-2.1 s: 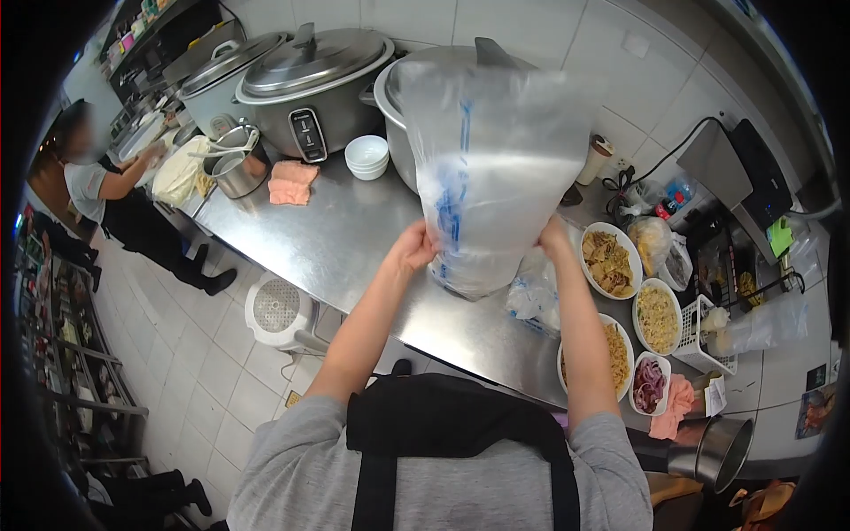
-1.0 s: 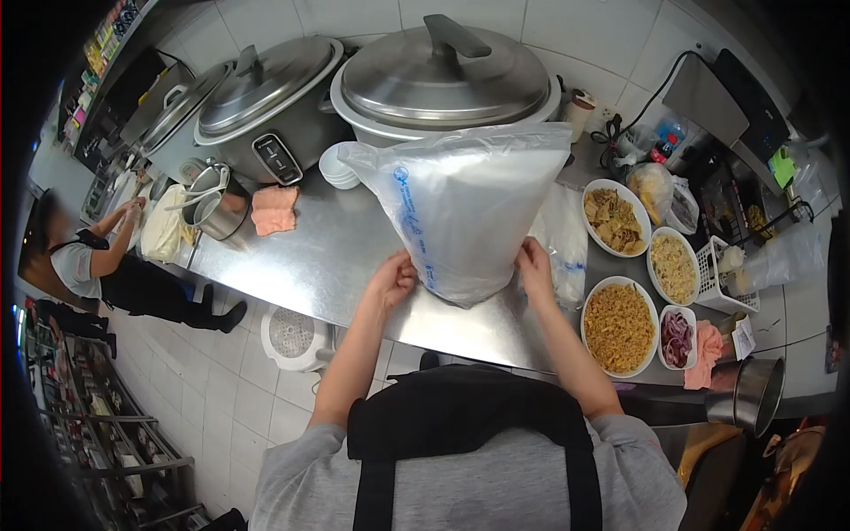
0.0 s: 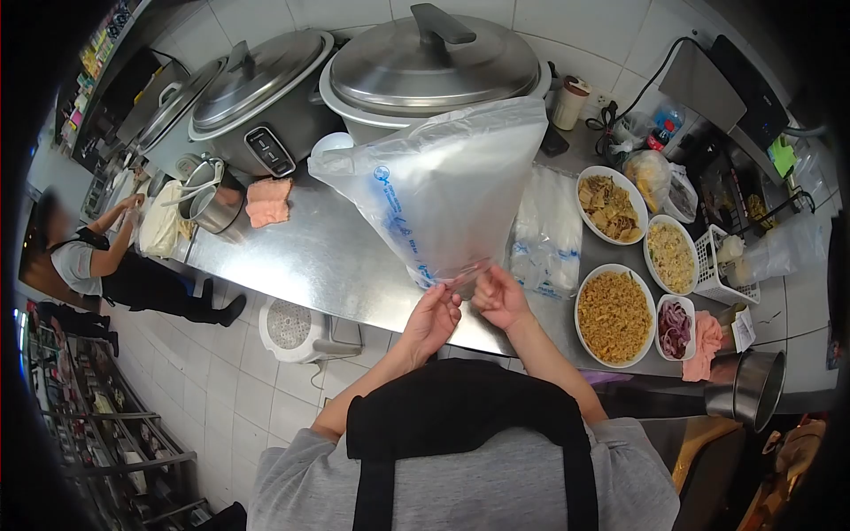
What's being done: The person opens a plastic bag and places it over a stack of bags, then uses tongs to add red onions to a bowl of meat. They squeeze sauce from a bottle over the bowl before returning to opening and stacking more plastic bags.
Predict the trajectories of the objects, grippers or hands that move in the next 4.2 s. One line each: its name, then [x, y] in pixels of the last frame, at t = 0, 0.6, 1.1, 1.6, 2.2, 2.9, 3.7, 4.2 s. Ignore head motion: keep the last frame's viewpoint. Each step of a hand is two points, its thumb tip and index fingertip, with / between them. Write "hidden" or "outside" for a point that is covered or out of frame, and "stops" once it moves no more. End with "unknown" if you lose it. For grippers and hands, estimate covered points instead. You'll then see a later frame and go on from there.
clear plastic bag with blue print: hidden hidden hidden hidden hidden hidden [470, 257] [346, 295]
left hand: [440, 284]/[450, 280] [410, 256]/[417, 264] [405, 230]/[404, 224] [424, 208]/[421, 188] [444, 239]/[421, 216] [487, 305]/[491, 295] [397, 229]/[400, 228] [253, 256]/[258, 247]
right hand: [495, 265]/[481, 273] [501, 249]/[496, 257] [498, 225]/[497, 226] [482, 211]/[482, 206] [468, 239]/[495, 214] [701, 360]/[704, 361] [527, 277]/[533, 248] [461, 323]/[426, 309]

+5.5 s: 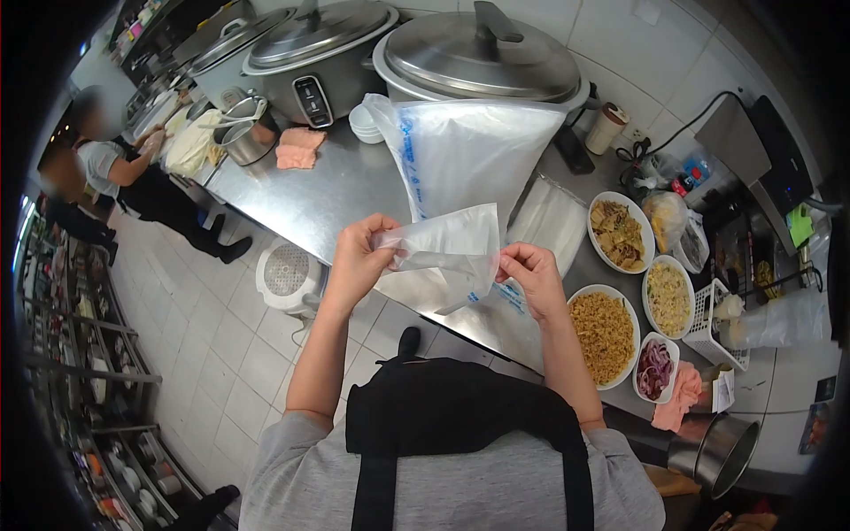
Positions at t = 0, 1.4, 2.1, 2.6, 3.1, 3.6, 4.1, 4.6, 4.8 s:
clear plastic bag with blue print: [449, 252] [271, 231] [357, 269] [356, 255] [453, 261] [504, 212] [483, 146] [473, 169] [469, 165]
left hand: [391, 247]/[403, 236] [231, 238]/[242, 226] [348, 214]/[341, 224] [368, 186]/[357, 178] [356, 255]/[367, 262] [400, 130]/[415, 129] [427, 179]/[431, 182] [429, 188]/[431, 189] [411, 214]/[411, 211]
right hand: [501, 259]/[495, 257] [336, 253]/[332, 257] [426, 254]/[433, 259] [391, 286]/[400, 284] [607, 238]/[590, 229] [538, 153]/[530, 156] [507, 191]/[504, 191] [508, 200]/[506, 202] [511, 227]/[512, 221]

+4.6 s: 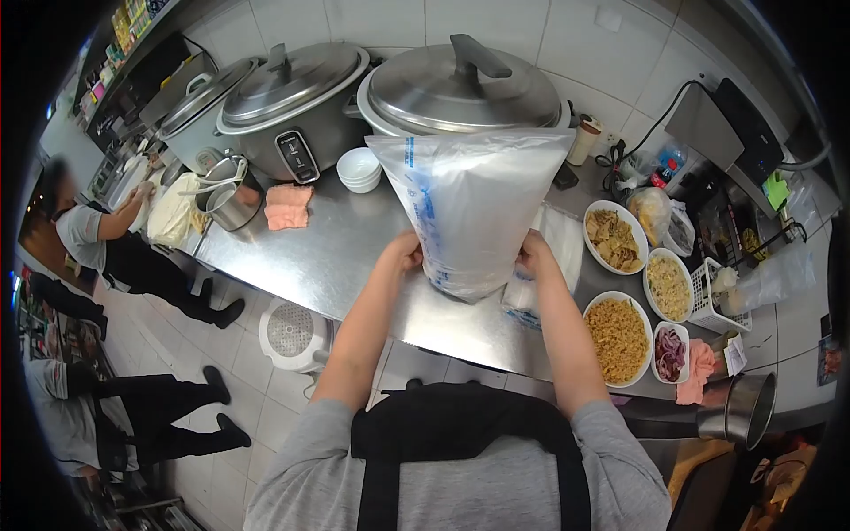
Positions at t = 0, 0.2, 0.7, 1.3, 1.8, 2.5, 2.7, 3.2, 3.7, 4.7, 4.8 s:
stack of opened plastic bags: [471, 212] [471, 212] [471, 212] [459, 215] [444, 206] stops
clear plastic bag with blue print: hidden hidden hidden hidden hidden hidden hidden [547, 279] [575, 314] [415, 281] [411, 273]
left hand: [432, 231]/[434, 232] [423, 262]/[423, 259] [420, 254]/[403, 200] [446, 273]/[430, 243] [404, 306]/[403, 292] [525, 319]/[537, 299] [533, 314]/[548, 289] [538, 306]/[542, 298] [529, 293]/[540, 281] [397, 253]/[398, 257] [375, 243]/[368, 232]
right hand: [510, 230]/[508, 233] [520, 257]/[519, 251] [525, 243]/[534, 209] [465, 262]/[494, 236] [686, 347]/[694, 340] [696, 348]/[708, 343] [582, 322]/[581, 320] [548, 305]/[550, 304] [616, 321]/[619, 325] [440, 298]/[438, 303] [441, 292]/[446, 294]

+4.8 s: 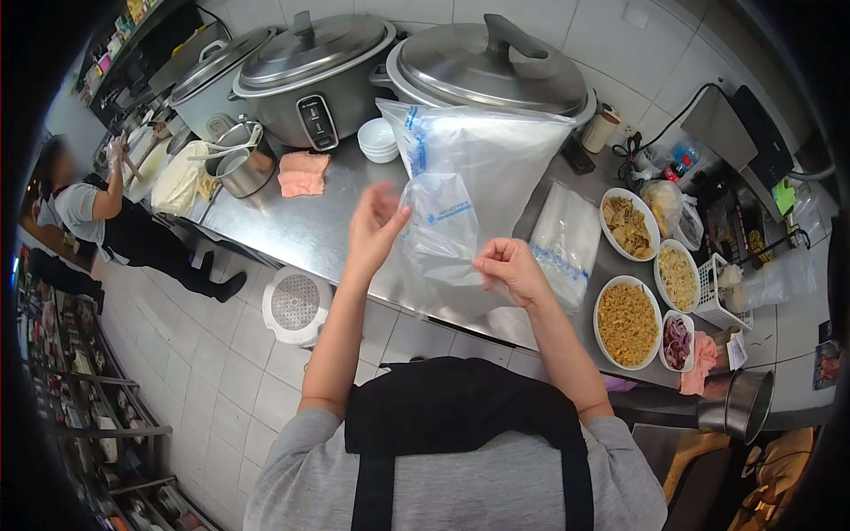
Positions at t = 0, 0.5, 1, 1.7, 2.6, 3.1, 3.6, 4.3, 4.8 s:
stack of opened plastic bags: [485, 159] [485, 159] [485, 159] [485, 159] [485, 159] [485, 159] [485, 159] [477, 190] [479, 170]
clear plastic bag with blue print: [445, 239] [484, 244] [502, 273] [492, 197] [479, 158] [475, 178] [474, 191] hidden hidden
left hand: [410, 205]/[402, 194] [446, 263]/[438, 259] [456, 273]/[445, 262] [419, 92]/[428, 98] [443, 186]/[445, 188] [420, 213]/[422, 212] [431, 252]/[419, 238] [458, 248]/[436, 212] [440, 265]/[429, 246]
right hand: [475, 259]/[478, 262] [525, 236]/[528, 239] [546, 291]/[555, 280] [580, 109]/[574, 115] [510, 171]/[501, 171] [518, 216]/[516, 214] [507, 256]/[514, 251] [476, 249]/[505, 221] [552, 294]/[557, 285]

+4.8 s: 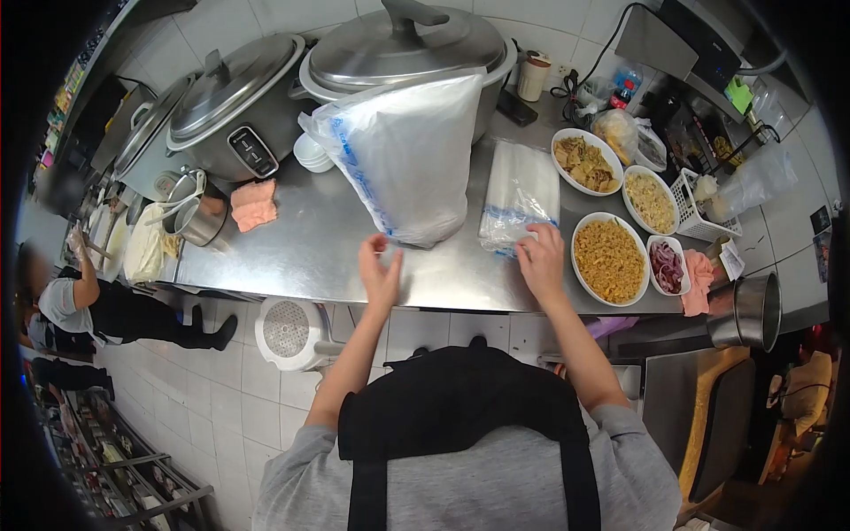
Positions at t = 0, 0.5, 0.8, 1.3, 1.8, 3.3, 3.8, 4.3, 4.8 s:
clear plastic bag with blue print: hidden [527, 208] [547, 235] [566, 227] [290, 197] [284, 320] [317, 312] [318, 293] [406, 295]
left hand: [400, 254]/[384, 238] [521, 242]/[525, 230] [509, 220]/[516, 212] [553, 269]/[561, 232] [298, 224]/[308, 219] [325, 259]/[302, 240] [341, 242]/[320, 222] [337, 211]/[323, 195] [357, 271]/[341, 269]
right hand: [521, 251]/[523, 240] [535, 239]/[539, 236] [576, 247]/[582, 247] [584, 186]/[583, 164] [429, 223]/[407, 224] [338, 273]/[351, 264] [369, 224]/[373, 216] [390, 270]/[390, 267] [496, 224]/[479, 218]

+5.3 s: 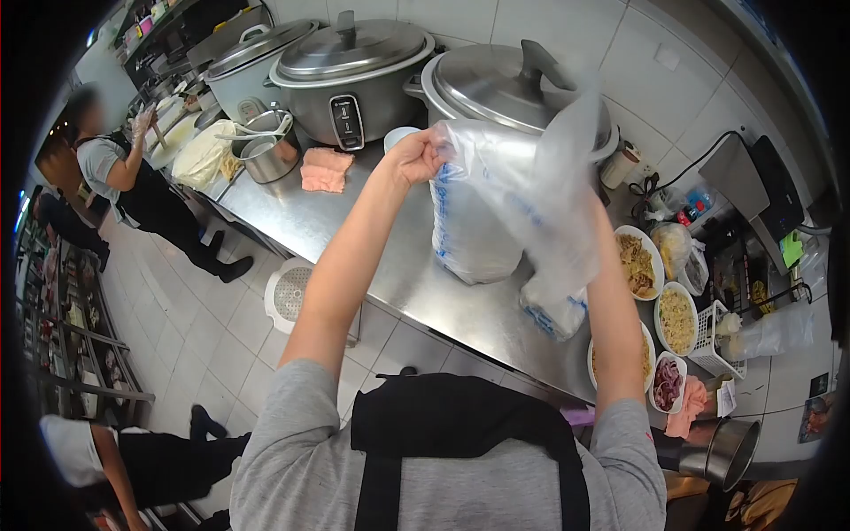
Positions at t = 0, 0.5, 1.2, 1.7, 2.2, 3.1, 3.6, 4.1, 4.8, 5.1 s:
clear plastic bag with blue print: [531, 186] [498, 176] [494, 196] [492, 200] hidden hidden hidden hidden hidden hidden
left hand: [441, 131]/[449, 130] [448, 217]/[452, 216] [440, 222]/[441, 220] [442, 266]/[432, 247] [484, 214]/[440, 170] [455, 158]/[483, 174] [457, 212]/[462, 205] [451, 310]/[452, 317] [547, 314]/[559, 300] [552, 313]/[559, 302]
right hand: [557, 168]/[552, 167] [525, 229]/[520, 231] [526, 228]/[523, 227] [515, 271]/[520, 264] [529, 195]/[535, 174] [490, 207]/[561, 187] [505, 274]/[535, 249] [672, 420]/[674, 424] [607, 326]/[607, 325] [565, 313]/[568, 312]

